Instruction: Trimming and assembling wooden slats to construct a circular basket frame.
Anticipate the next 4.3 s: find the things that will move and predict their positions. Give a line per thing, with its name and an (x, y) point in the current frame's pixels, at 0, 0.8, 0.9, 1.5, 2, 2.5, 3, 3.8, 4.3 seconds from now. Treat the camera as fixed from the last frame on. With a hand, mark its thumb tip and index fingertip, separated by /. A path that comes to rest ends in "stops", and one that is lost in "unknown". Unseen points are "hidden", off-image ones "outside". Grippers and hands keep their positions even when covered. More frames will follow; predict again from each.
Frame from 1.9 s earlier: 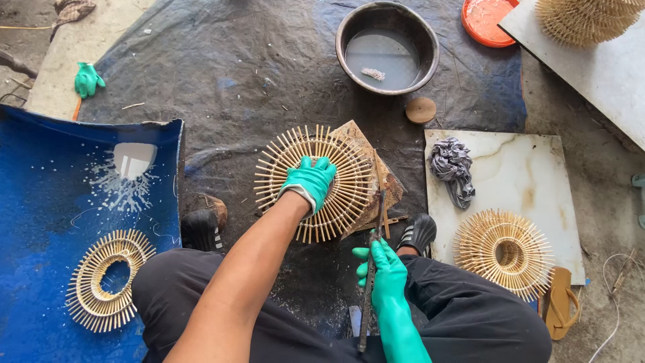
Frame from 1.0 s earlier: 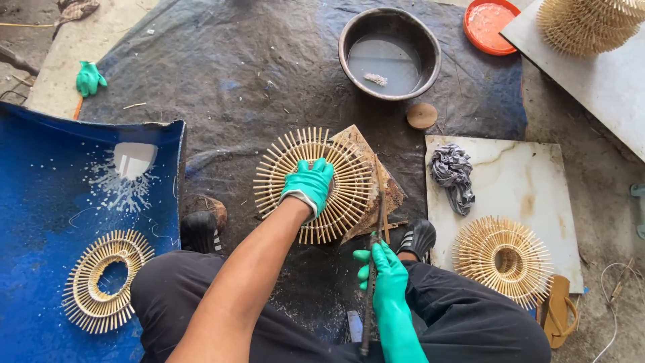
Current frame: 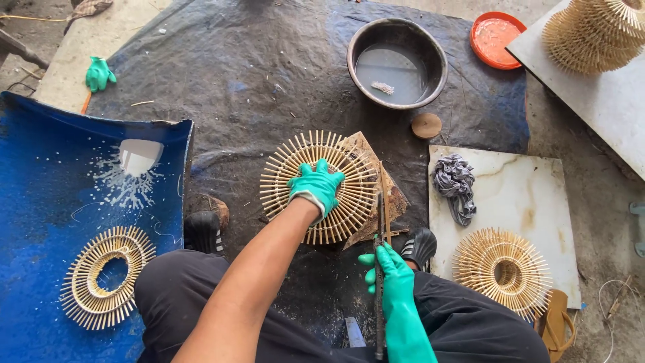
left hand: (335, 209)/(342, 183) (333, 199)/(336, 171) (334, 198)/(337, 172) (335, 199)/(341, 178) (341, 200)/(340, 163) (337, 202)/(345, 175) (339, 197)/(343, 165) (337, 193)/(345, 167) (342, 203)/(345, 170)

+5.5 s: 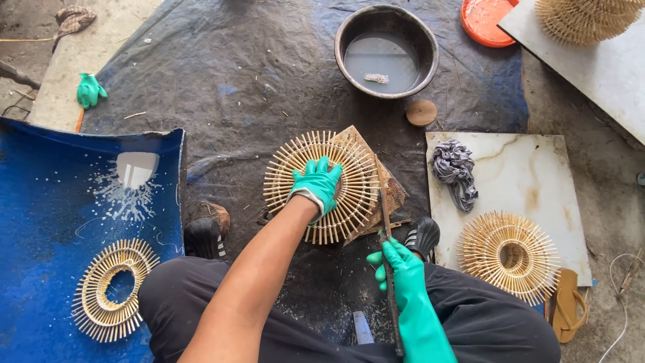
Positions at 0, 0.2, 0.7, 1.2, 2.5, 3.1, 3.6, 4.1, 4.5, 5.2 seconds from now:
left hand: (333, 203)/(340, 165) (334, 205)/(343, 169) (338, 203)/(338, 162) (334, 198)/(342, 170) (334, 194)/(340, 170) (328, 193)/(337, 164) (324, 201)/(339, 171) (325, 203)/(339, 174) (326, 202)/(334, 167) (319, 192)/(336, 175)

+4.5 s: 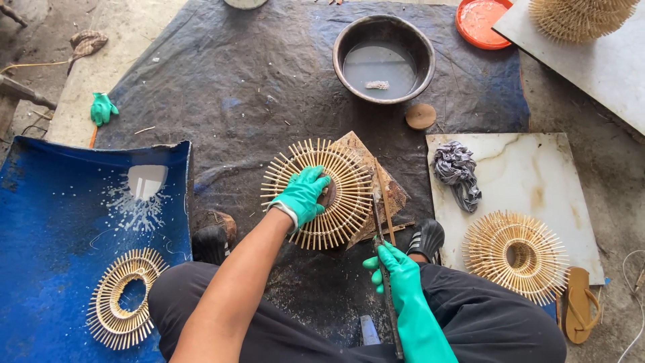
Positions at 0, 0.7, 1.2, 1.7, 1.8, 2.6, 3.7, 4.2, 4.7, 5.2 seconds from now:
round bamboo spoke frame: (317, 194) (315, 196) (333, 192) (333, 192) (332, 189) (443, 198) hidden hidden hidden hidden
round bamboo spoke frame: (130, 297) (130, 297) (130, 297) (130, 297) (130, 297) hidden (117, 327) (116, 332) (118, 349) (187, 185)
long dark metal blade: (386, 278) (382, 275) (365, 267) (354, 258) (350, 257) (446, 158) (440, 232) (413, 196) (392, 169) (423, 213)
left hand: (322, 211)/(328, 176) (315, 201)/(330, 184) (295, 212)/(284, 204) (298, 216)/(296, 208) (298, 215)/(295, 209) (393, 197)/(397, 196) (132, 337)/(106, 325) (154, 332)/(123, 328) (152, 327)/(115, 327) (140, 211)/(149, 158)
right hand: (383, 249)/(378, 242) (381, 244)/(379, 235) (364, 246)/(358, 234) (349, 237)/(343, 229) (351, 235)/(346, 225) (448, 180)/(451, 159) (435, 202)/(430, 184) unknown

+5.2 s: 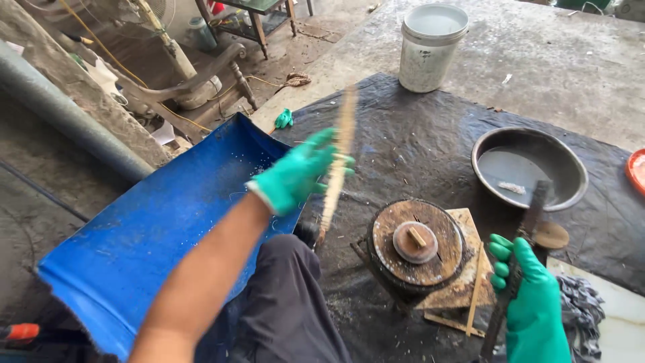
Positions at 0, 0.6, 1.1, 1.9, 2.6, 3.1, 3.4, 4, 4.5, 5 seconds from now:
round bamboo spoke frame: (339, 161) (448, 233) (436, 216) (459, 221) (467, 215) (460, 211) (463, 211) (456, 215) (468, 215) (458, 213)
long dark metal blade: (515, 270) (491, 301) (542, 316) outside (487, 358) (497, 351) outside outside (483, 357) (491, 355)
left hand: (332, 146)/(338, 129) (399, 192)/(428, 204) (407, 226)/(407, 215) (420, 234)/(422, 221) (426, 250)/(426, 223) (417, 234)/(418, 219) (416, 233)/(419, 218) (418, 236)/(418, 219) (426, 246)/(427, 220) (418, 234)/(417, 217)
right hand: (524, 241)/(499, 238) (502, 262)/(482, 267) (554, 299)/(546, 288) (501, 332)/(487, 307) (488, 320)/(466, 299) (511, 318)/(500, 299) (482, 319)/(469, 295) (496, 315)/(483, 297) (486, 320)/(468, 299) (498, 319)/(483, 297)

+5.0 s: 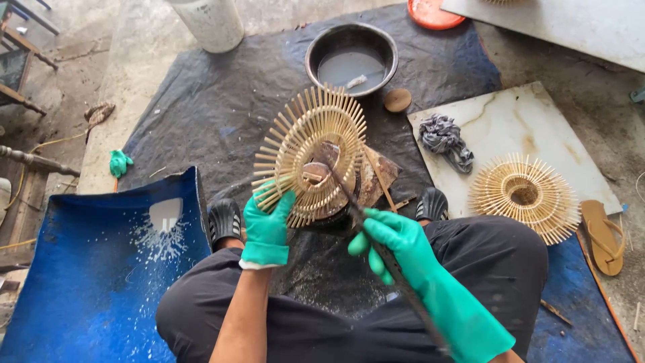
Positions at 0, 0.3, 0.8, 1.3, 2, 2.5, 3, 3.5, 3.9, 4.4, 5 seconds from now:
long dark metal blade: (383, 252) (381, 252) (379, 255) (388, 265) (388, 264) (381, 255) (389, 266) (386, 264) (387, 251) (384, 262) (383, 256)
right hand: (371, 223)/(359, 212) (370, 224)/(358, 213) (366, 227)/(352, 220) (364, 238)/(351, 222) (365, 240)/(350, 228) (365, 228)/(352, 218) (361, 230)/(349, 219) (365, 227)/(356, 212) (371, 220)/(362, 206) (365, 237)/(350, 227) (371, 227)/(358, 215)

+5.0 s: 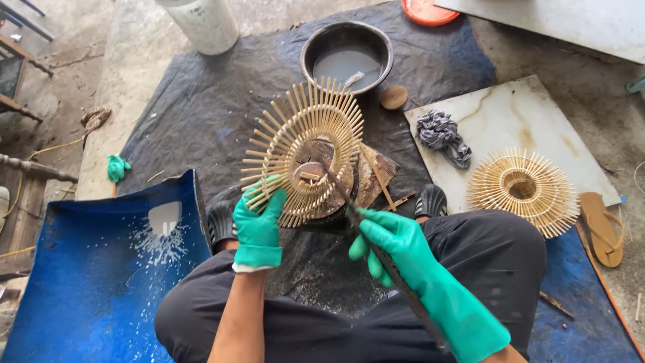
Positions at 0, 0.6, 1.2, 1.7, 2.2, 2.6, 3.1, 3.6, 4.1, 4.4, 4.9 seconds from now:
right hand: (367, 224)/(355, 212) (358, 235)/(344, 222) (360, 236)/(347, 224) (352, 221)/(341, 225) (355, 220)/(348, 215) (360, 231)/(346, 218) (364, 226)/(350, 218) (357, 225)/(343, 221) (350, 223)/(340, 224) (353, 233)/(339, 225) (364, 220)/(356, 208)

